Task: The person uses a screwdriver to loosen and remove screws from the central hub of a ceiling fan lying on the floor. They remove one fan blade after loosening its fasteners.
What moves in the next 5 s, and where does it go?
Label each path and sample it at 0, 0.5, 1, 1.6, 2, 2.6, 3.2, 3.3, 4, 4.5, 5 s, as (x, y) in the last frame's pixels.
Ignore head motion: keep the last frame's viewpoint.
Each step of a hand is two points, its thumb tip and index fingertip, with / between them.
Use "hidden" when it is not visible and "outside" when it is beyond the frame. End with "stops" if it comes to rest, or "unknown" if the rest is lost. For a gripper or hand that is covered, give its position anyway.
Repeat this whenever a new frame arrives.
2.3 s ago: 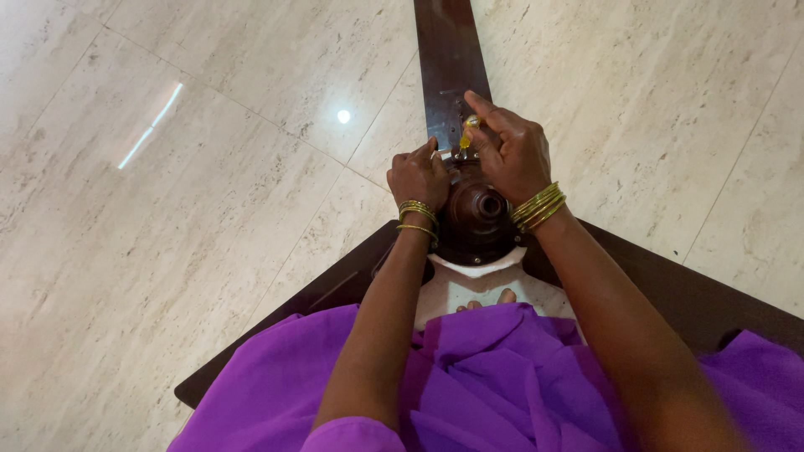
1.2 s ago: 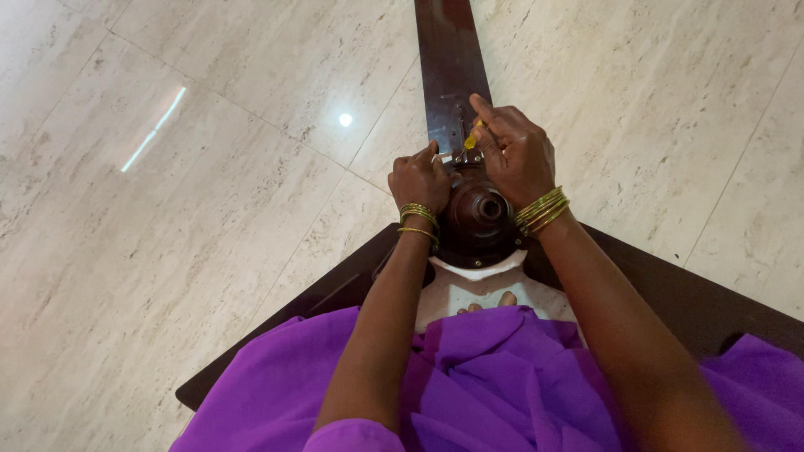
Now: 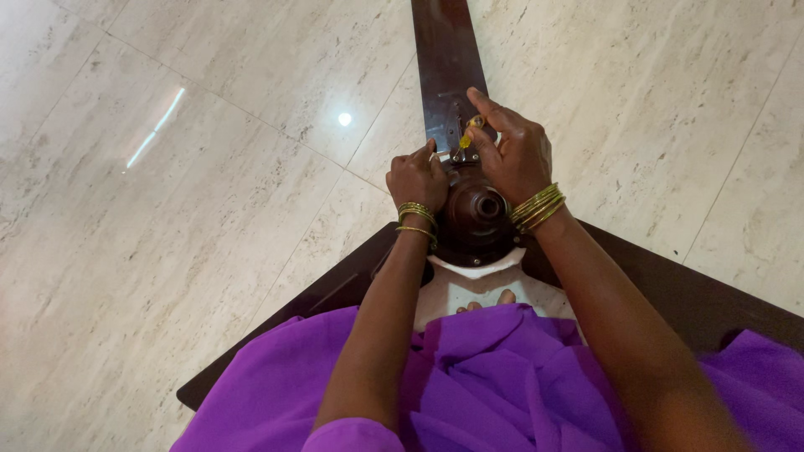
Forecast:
right hand: (470, 125)/(473, 86) (465, 131)/(463, 100) (463, 134)/(468, 98) (473, 128)/(465, 95) (464, 128)/(460, 100) (475, 130)/(461, 94) (463, 135)/(459, 111) (463, 133)/(463, 110) (475, 132)/(462, 98) (468, 132)/(456, 99) (461, 130)/(452, 104)

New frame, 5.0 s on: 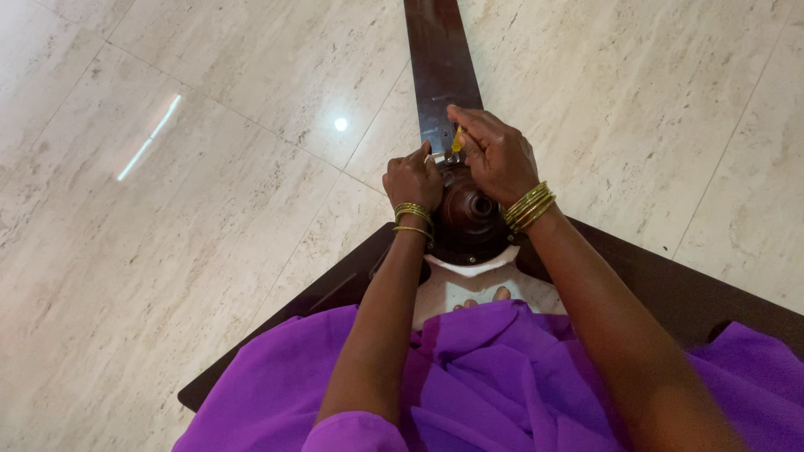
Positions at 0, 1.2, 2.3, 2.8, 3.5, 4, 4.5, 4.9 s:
right hand: (459, 131)/(450, 104) (466, 135)/(456, 106) (462, 136)/(458, 95) (453, 129)/(456, 115) (469, 136)/(451, 102) (443, 126)/(452, 115) (443, 132)/(467, 132) (462, 135)/(459, 106)

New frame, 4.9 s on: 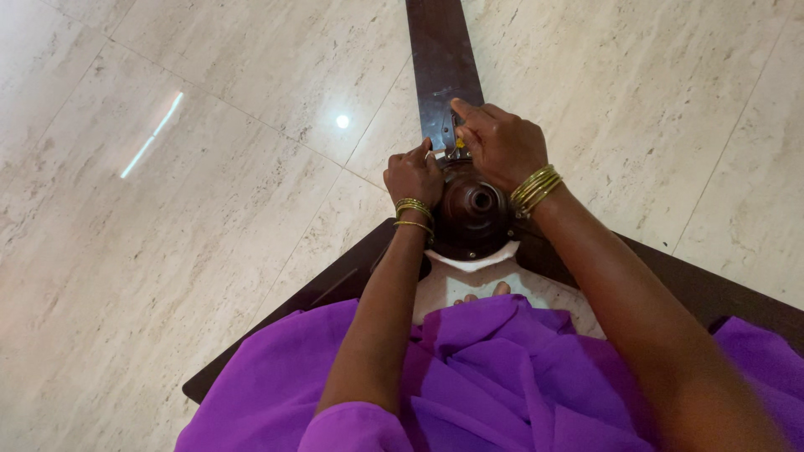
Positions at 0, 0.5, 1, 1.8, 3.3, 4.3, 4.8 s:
yellow-handled screwdriver: (460, 142) (453, 138) (460, 138) (612, 154) (532, 207) (597, 159) (639, 132)
left hand: (432, 156)/(429, 141) (431, 156)/(428, 141) (432, 156)/(429, 141) (427, 228)/(426, 219) (417, 272)/(390, 201) (442, 254)/(416, 208) (523, 313)/(514, 272)
right hand: (461, 130)/(457, 101) (448, 132)/(450, 111) (447, 133)/(463, 125) (656, 109)/(648, 123) (519, 224)/(528, 189) (567, 161)/(585, 147) (623, 123)/(639, 95)

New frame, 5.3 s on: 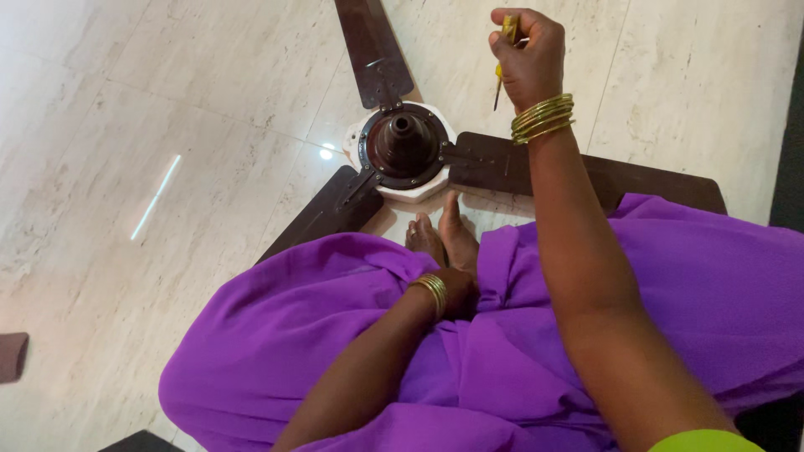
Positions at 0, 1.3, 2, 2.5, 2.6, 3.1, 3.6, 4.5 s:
yellow-handled screwdriver: (504, 58) (473, 113) (471, 118) stops
left hand: (471, 309)/(469, 306) (438, 220)/(433, 186) (439, 217)/(435, 181) (439, 215)/(432, 184) (439, 216)/(433, 184) (440, 215)/(433, 178) (439, 218)/(432, 184) (436, 217)/(431, 184)
right hand: (490, 35)/(493, 13) (480, 109)/(473, 99) (471, 114)/(470, 105) (470, 116)/(470, 109) (470, 115)/(469, 107) (467, 111)/(470, 106) stops

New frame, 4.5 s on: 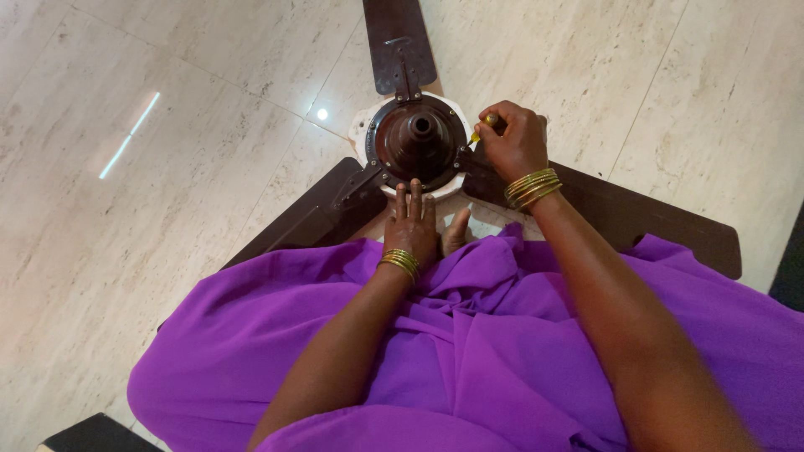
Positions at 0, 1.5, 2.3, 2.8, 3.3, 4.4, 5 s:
right hand: (476, 126)/(483, 121) (484, 124)/(480, 103) (477, 127)/(479, 114) (475, 127)/(476, 116) (466, 125)/(472, 115) (467, 130)/(475, 128) (473, 134)/(475, 131)

